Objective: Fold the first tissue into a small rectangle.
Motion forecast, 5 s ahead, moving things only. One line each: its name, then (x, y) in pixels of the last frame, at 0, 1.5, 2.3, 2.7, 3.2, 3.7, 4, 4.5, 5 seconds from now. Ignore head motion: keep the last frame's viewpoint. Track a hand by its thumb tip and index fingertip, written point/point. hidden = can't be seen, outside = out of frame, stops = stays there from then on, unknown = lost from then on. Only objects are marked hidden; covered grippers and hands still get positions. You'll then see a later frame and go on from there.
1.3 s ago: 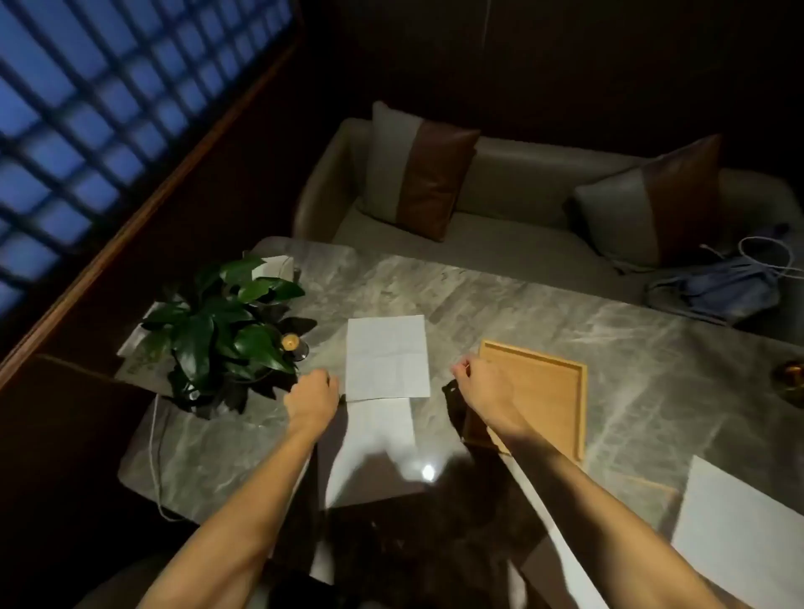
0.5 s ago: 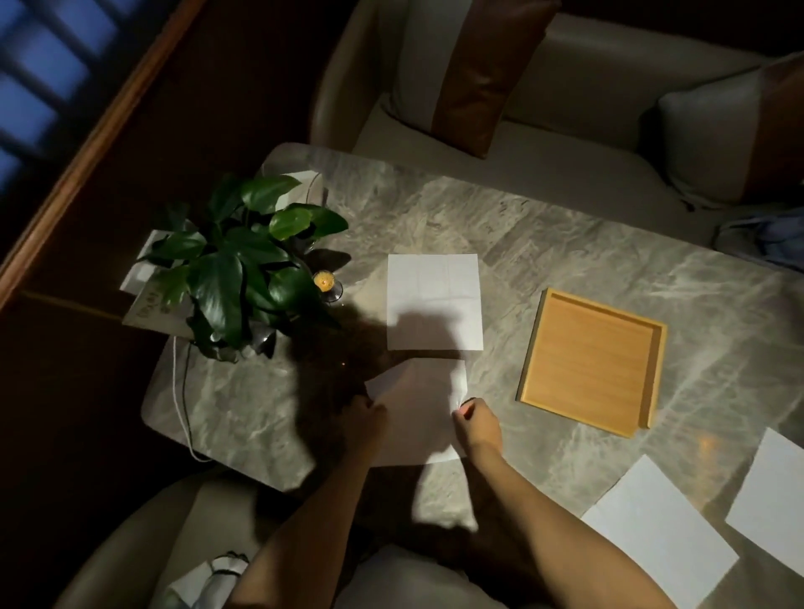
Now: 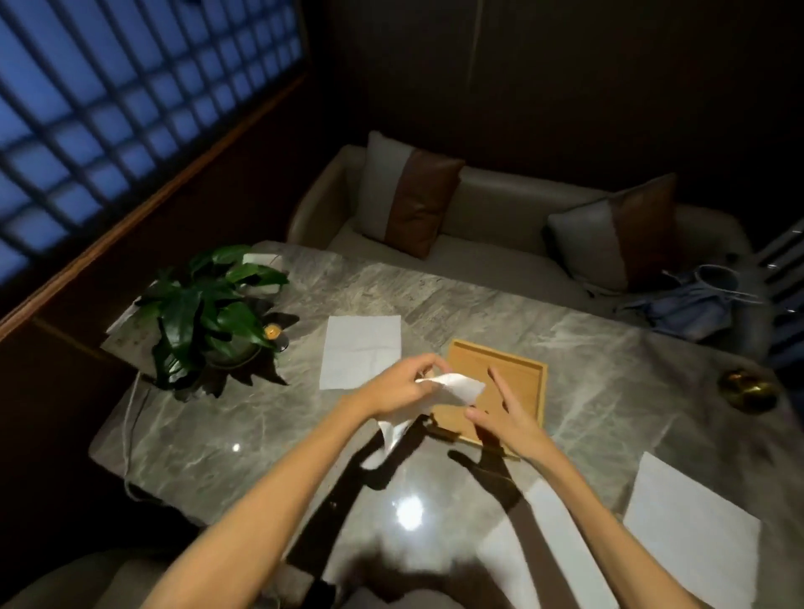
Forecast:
white paper tissue: (425, 402) (440, 350) (468, 324) (453, 335) (470, 328) (476, 319) (481, 303) (483, 296) (475, 285)
left hand: (441, 384)/(451, 377) (416, 309)/(420, 295) (422, 279)/(423, 281) (446, 326)/(450, 288) (455, 291)/(466, 299) (456, 297)/(459, 275) (454, 283)/(456, 281) (462, 297)/(455, 246) (445, 279)/(455, 271)
right hand: (463, 408)/(489, 363) (488, 340)/(503, 301) (542, 315)/(539, 305) (511, 305)/(509, 308) (506, 311)/(555, 272) (508, 316)/(515, 296) (509, 307)/(509, 303) (516, 289)/(529, 266) (510, 293)/(501, 285)

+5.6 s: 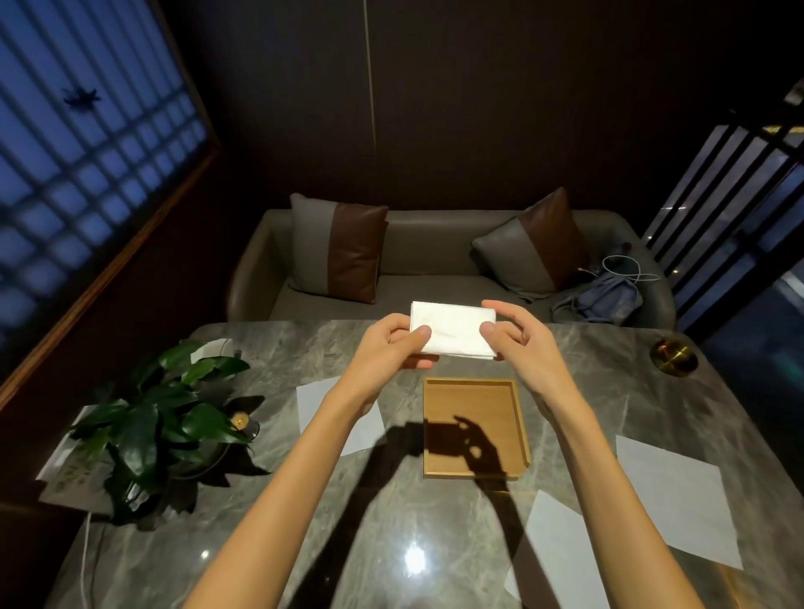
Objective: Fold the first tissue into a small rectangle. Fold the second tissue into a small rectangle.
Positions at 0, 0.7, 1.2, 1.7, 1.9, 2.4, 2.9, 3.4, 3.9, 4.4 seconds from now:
white paper tissue: (454, 330) (456, 346) (442, 508) (445, 540) (446, 540) (447, 522) stops
white paper tissue: (557, 556) (557, 556) (557, 556) (557, 556) (557, 556) (634, 570) outside (715, 343) (586, 304) (557, 251)
left hand: (430, 324)/(429, 326) (443, 343)/(444, 344) (429, 519)/(423, 528) (443, 557)/(427, 528) (434, 545)/(425, 519) (540, 559)/(528, 558) (583, 391)/(582, 368) (516, 280)/(496, 267) (477, 280)/(451, 204) (436, 249)/(455, 230)
right hand: (479, 325)/(484, 300) (469, 335)/(465, 324) (462, 501)/(457, 508) (463, 547)/(454, 542) (494, 541)/(485, 538) (620, 592)/(626, 602) (641, 417)/(618, 358) (626, 287)/(628, 256) (589, 291)/(604, 227) (583, 285)/(573, 252)

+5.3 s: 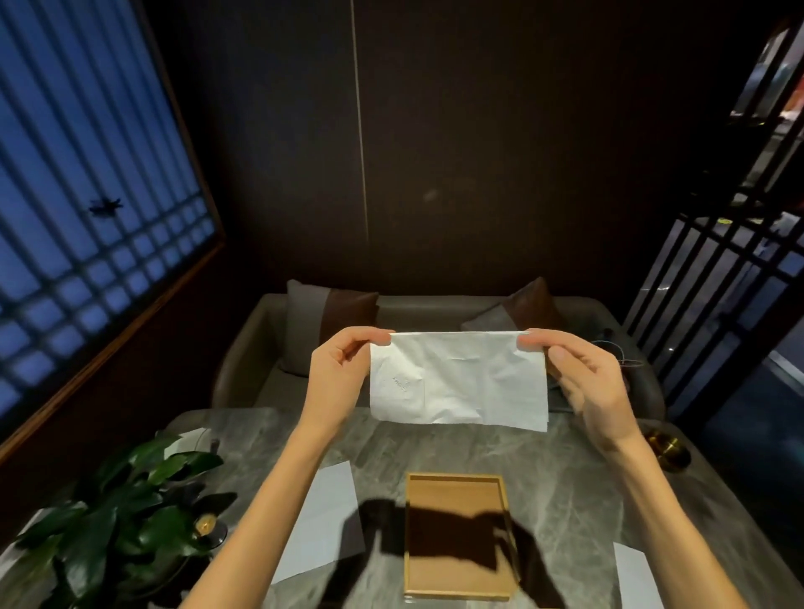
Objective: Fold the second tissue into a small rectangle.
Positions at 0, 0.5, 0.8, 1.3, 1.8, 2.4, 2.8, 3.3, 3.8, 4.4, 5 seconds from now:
white paper tissue: (460, 379) (483, 404) (461, 384) (461, 386) (454, 401) (454, 394) (458, 396) (461, 376) (469, 386) (429, 581) outside
left hand: (371, 345)/(387, 338) (455, 387)/(459, 405) (440, 380)/(448, 370) (430, 373)/(438, 364) (422, 356)/(428, 347) (441, 391)/(436, 355) (435, 399)/(444, 382) (433, 372)/(433, 369) (427, 392)/(420, 362) (412, 576)/(416, 583) outside
right hand: (545, 344)/(522, 339) (465, 340)/(463, 296) (478, 390)/(503, 340) (494, 380)/(490, 366) (486, 385)/(492, 344) (471, 404)/(466, 380) (469, 406)/(468, 373) (494, 359)/(488, 355) (484, 378)/(508, 337) (449, 584)/(445, 581) outside

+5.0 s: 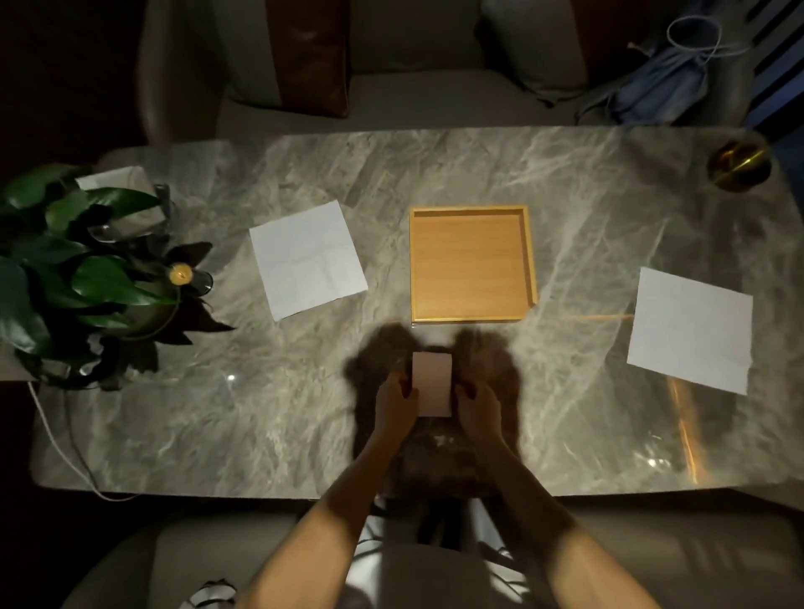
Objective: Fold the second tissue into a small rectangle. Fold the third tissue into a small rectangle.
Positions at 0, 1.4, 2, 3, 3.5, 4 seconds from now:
white paper tissue: (692, 329) (642, 339) (543, 242) (538, 69) (582, 27) (522, 31)
left hand: (411, 392)/(409, 386) (658, 321)/(654, 321) (576, 141)/(578, 148) unknown
right hand: (459, 387)/(457, 385) (713, 356)/(712, 363) (664, 177)/(662, 136) unknown

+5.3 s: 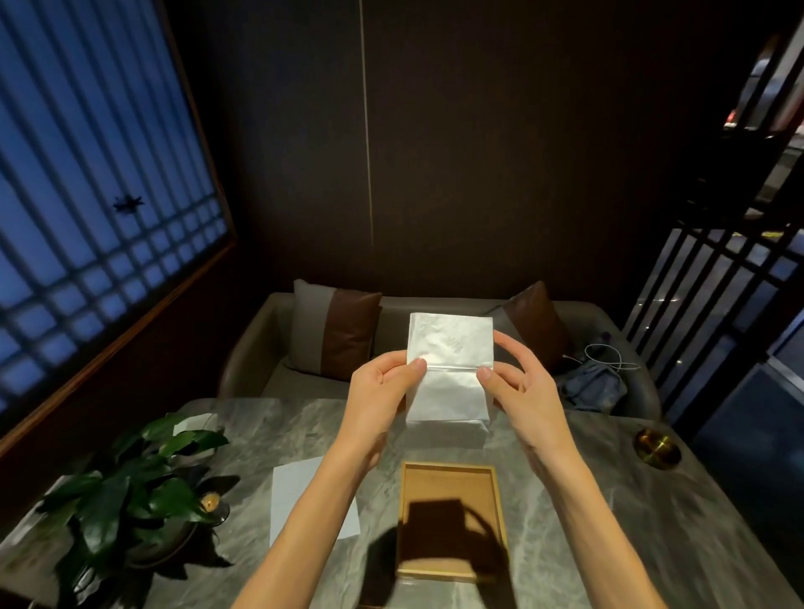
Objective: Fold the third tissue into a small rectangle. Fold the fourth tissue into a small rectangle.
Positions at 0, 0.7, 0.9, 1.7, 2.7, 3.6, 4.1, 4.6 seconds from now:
white paper tissue: (450, 374) (454, 373) (459, 373) (448, 382) (467, 382) outside stops
left hand: (421, 356)/(431, 361) (421, 358)/(427, 349) (423, 355)/(430, 353) (437, 377)/(429, 349) (453, 376)/(431, 332) outside unknown
right hand: (478, 366)/(491, 330) (479, 368)/(473, 356) (484, 361)/(477, 355) (464, 392)/(464, 362) (477, 374)/(505, 310) outside unknown

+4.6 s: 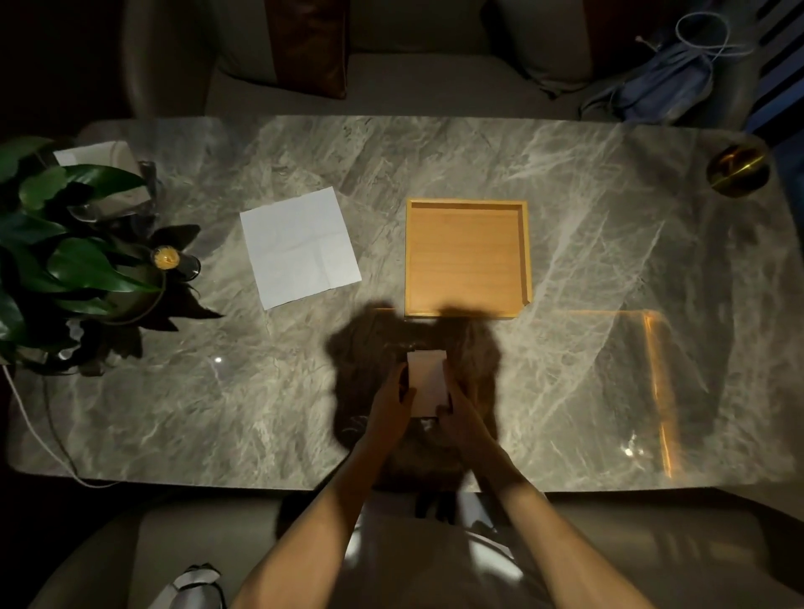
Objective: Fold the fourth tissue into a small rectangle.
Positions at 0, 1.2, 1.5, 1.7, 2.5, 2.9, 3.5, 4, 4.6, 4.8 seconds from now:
white paper tissue: (427, 383) (408, 365) (408, 365) hidden hidden hidden hidden hidden hidden hidden
white paper tissue: (300, 247) (263, 190) (240, 110) (259, 59) outside outside outside hidden outside outside
left hand: (412, 386)/(403, 361) (264, 195)/(278, 192) (173, 87)/(241, 45) outside outside outside outside outside outside outside
right hand: (443, 406)/(452, 364) (328, 221)/(332, 202) (318, 52)/(353, 21) (333, 63)/outside (668, 82)/(734, 22) (495, 92)/(469, 83) outside outside unknown

